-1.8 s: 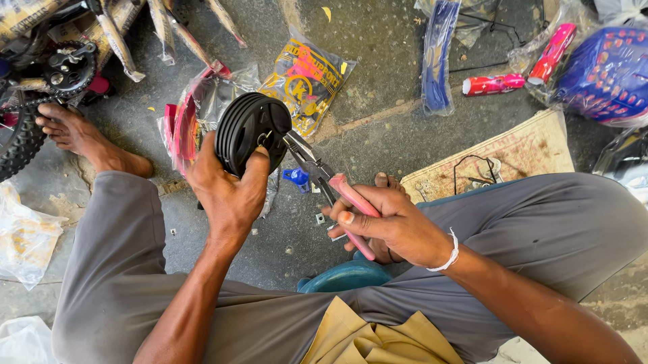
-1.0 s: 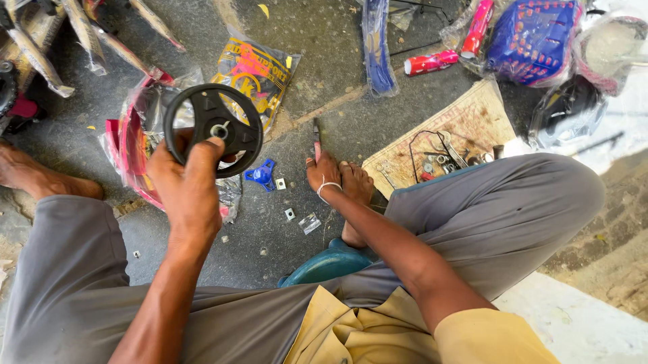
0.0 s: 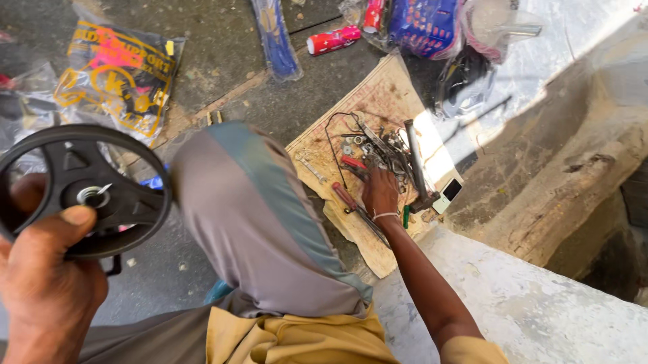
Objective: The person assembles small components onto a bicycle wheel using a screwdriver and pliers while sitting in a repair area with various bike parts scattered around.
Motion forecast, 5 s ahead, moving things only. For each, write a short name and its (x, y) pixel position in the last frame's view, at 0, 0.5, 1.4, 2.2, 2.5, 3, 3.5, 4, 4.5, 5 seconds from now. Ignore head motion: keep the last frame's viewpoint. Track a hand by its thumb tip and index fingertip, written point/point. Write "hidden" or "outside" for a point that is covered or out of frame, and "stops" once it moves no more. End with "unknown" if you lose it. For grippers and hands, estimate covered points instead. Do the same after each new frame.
black training wheel with bracket: (86, 192) (174, 179) (185, 194) (192, 192) (204, 196) (195, 189) (190, 199) (194, 197) (189, 199) (201, 192)
red-handled screwdriver: (356, 164) (375, 110) (154, 190) (148, 212) (247, 180) (326, 223) (316, 241) (294, 255) (304, 248) (285, 181)
left hand: (67, 221)/(66, 190) (164, 201)/(164, 182) (181, 216)/(168, 196) (200, 215)/(173, 210) (202, 213)/(185, 199) (189, 205)/(191, 189) (185, 216)/(189, 201) (186, 213)/(191, 200) (184, 216)/(190, 191) (196, 207)/(203, 191)
right hand: (366, 179)/(371, 172) (367, 107)/(372, 99) unknown

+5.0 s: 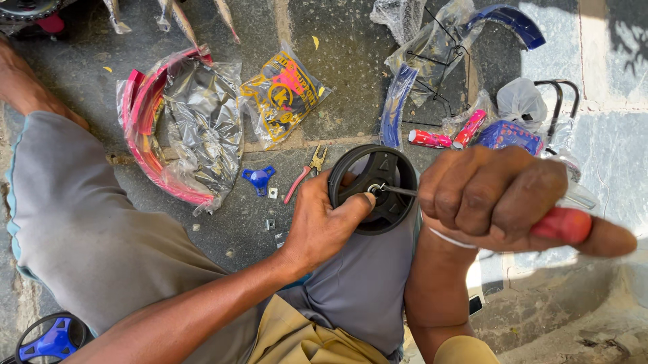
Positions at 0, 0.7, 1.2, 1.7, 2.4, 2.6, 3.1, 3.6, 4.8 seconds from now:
black training wheel with bracket: (372, 189) (220, 97) (260, 102) (273, 100) (287, 125) (290, 127) (268, 101) (282, 128) (307, 120)
pink-handled pliers: (311, 171) (311, 171) (324, 162) (415, 169) (367, 176) (369, 174) (387, 172) (382, 170) (361, 187)
red-handled screwdriver: (486, 210) (328, 151) (352, 179) stops
left hand: (366, 198)/(368, 189) (215, 115)/(223, 98) (260, 119)/(252, 100) (275, 118)/(258, 101) (289, 141)/(275, 119) (291, 144)/(278, 121) (276, 121)/(255, 96) (285, 143)/(269, 124) (315, 147)/(295, 107)
right hand: (647, 234)/(511, 233) (326, 152)/(331, 148) (314, 182)/(317, 184) (374, 221)/(367, 198) (340, 224)/(342, 221) (337, 225)/(340, 220) (360, 227)/(351, 212) (333, 203)/(345, 205) (407, 250)/(322, 205)

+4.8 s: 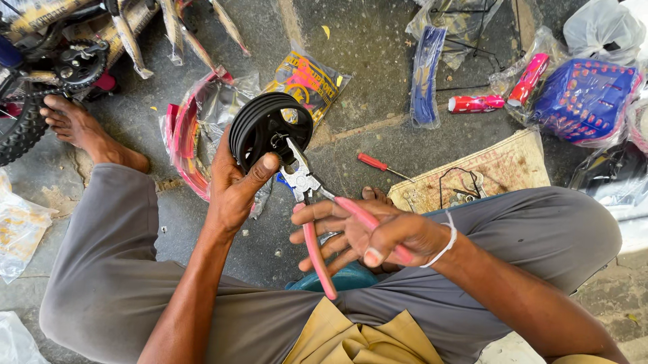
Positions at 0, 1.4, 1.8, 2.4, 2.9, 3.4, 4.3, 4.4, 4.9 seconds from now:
black training wheel with bracket: (270, 131) (280, 132) (282, 130) (293, 143) (290, 138) (284, 135) (161, 85) (178, 87) (180, 118)
pink-handled pliers: (316, 197) (333, 197) (324, 197) (329, 207) (323, 203) (314, 199) (209, 235) stops
blue three-pronged hub cap: (282, 180) (282, 180) (282, 180) (282, 180) (282, 180) (282, 180) (282, 180) (291, 186) (255, 139)
left hand: (276, 160)/(262, 119) (290, 164)/(269, 124) (289, 162)/(271, 121) (301, 175)/(280, 133) (300, 172)/(279, 133) (292, 163)/(270, 127) (142, 98)/(173, 82) (158, 99)/(191, 86) (109, 129)/(188, 115)
right hand: (377, 260)/(296, 216) (392, 245)/(319, 217) (379, 260)/(315, 220) (409, 256)/(324, 232) (399, 247)/(325, 227) (395, 233)/(338, 225) (307, 188)/(299, 165) (310, 186)/(300, 170) (336, 133)/(326, 122)

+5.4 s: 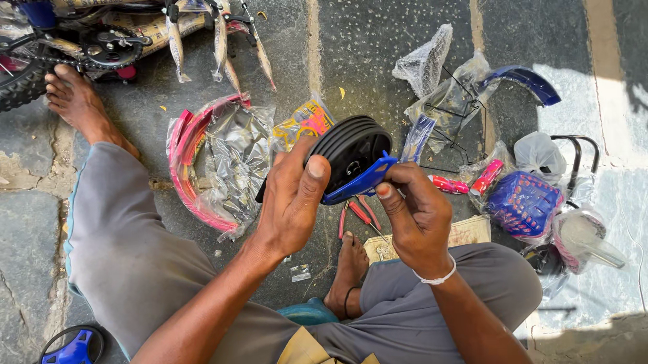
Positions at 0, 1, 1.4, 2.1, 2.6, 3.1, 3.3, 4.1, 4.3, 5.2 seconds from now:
black training wheel with bracket: (347, 157) (360, 174) (358, 175) (363, 191) (352, 201) (366, 187) (365, 184) (361, 203) (356, 173) (362, 195)
blue three-pronged hub cap: (362, 180) (386, 186) (384, 194) (391, 203) (365, 218) (398, 197) (394, 203) (376, 230) (376, 197) (387, 222)
left hand: (317, 160)/(327, 145) (376, 212)/(348, 162) (377, 217)/(344, 157) (375, 236)/(351, 176) (383, 233)/(351, 178) (365, 176)/(347, 168) (354, 165)/(345, 165) (399, 234)/(360, 192) (371, 179)/(329, 167) (392, 232)/(356, 174)
right hand: (380, 188)/(378, 177) (395, 182)/(401, 171) (397, 188)/(410, 176) (394, 192)/(408, 175) (349, 217)/(358, 171) (351, 190)/(357, 158) (351, 189)/(357, 153) (367, 211)/(368, 174) (374, 189)/(390, 138) (366, 213)/(370, 163)

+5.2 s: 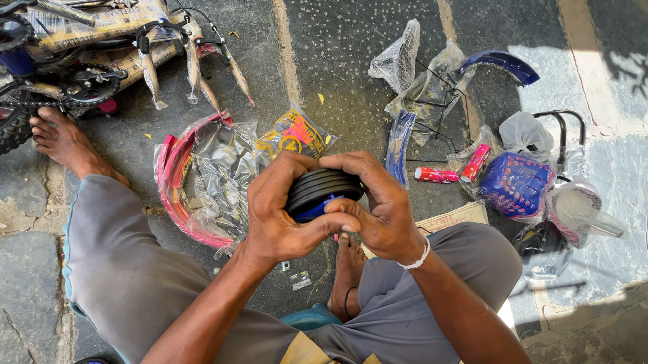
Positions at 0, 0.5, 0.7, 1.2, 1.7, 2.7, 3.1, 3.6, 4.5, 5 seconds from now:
black training wheel with bracket: (323, 193) (322, 178) (301, 155) (318, 185) (320, 190) (319, 182) (318, 182) (325, 194) (49, 340) hidden
blue three-pronged hub cap: (318, 208) (313, 196) (309, 166) (329, 197) (325, 204) (329, 197) (328, 199) (319, 212) (55, 342) hidden
small square metal plate: hidden hidden (295, 231) (295, 231) (295, 231) (295, 231) (295, 231) (295, 231) (295, 231) (277, 236)
left hand: (353, 224)/(317, 175) (331, 176)/(303, 170) (283, 150)/(283, 151) (321, 198)/(302, 172) (314, 202)/(300, 183) (322, 165)/(302, 178) (336, 192)/(304, 174) (356, 219)/(314, 187) (64, 300)/(43, 312) (43, 273)/(33, 280)
right hand: (328, 209)/(329, 162) (328, 186)/(336, 146) (332, 166)/(324, 141) (330, 203)/(334, 148) (343, 203)/(328, 156) (334, 189)/(347, 178) (333, 196)/(336, 147) (338, 208)/(342, 167) (349, 190)/(350, 175) (279, 265)/(282, 226)

